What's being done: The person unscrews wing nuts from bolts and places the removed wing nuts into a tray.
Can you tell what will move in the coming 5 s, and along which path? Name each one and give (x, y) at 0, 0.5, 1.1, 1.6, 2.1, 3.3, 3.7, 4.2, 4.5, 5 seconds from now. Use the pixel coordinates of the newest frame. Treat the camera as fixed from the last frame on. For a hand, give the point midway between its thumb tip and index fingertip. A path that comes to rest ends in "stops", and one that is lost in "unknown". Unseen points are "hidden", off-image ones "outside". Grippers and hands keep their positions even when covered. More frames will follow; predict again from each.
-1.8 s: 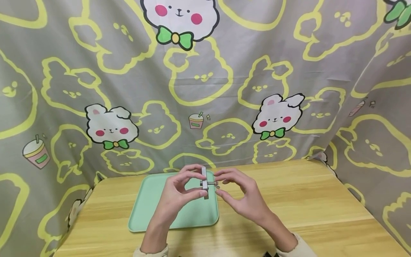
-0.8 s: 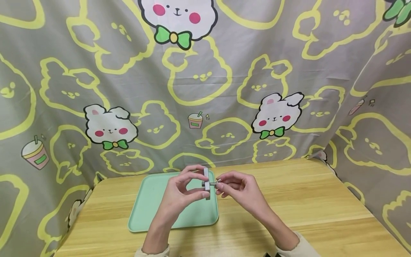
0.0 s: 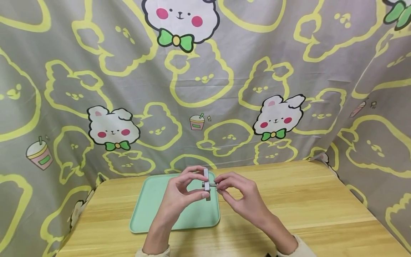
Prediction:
right hand: (218, 193) (219, 185) (219, 184) (217, 187) (218, 192) (219, 185) (219, 187) (219, 192) (218, 192) (221, 181)

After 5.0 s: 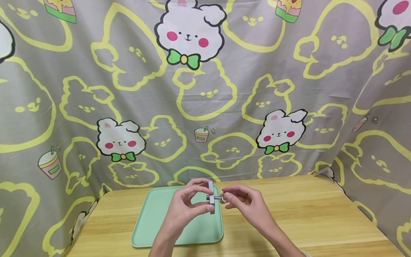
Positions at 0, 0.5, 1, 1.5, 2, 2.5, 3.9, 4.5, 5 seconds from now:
right hand: (225, 194) (224, 197) (223, 202) (223, 206) (227, 194) (225, 197) (224, 204) (227, 193) (224, 197)

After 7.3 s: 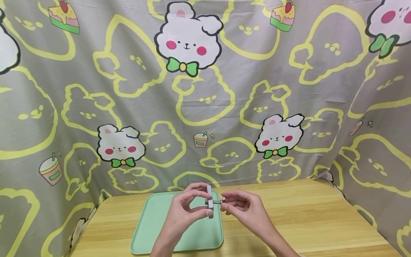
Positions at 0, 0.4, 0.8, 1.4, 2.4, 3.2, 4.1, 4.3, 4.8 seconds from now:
right hand: (222, 202) (222, 203) (222, 205) (221, 211) (222, 202) (221, 205) (223, 199) (223, 199) (222, 203)

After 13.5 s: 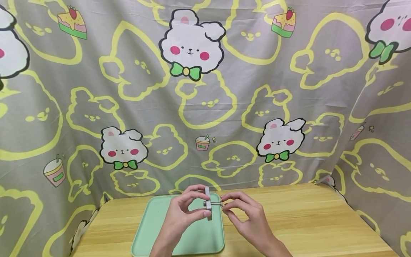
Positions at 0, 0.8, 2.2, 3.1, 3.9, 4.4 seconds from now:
right hand: (224, 213) (223, 210) (226, 205) (226, 208) stops

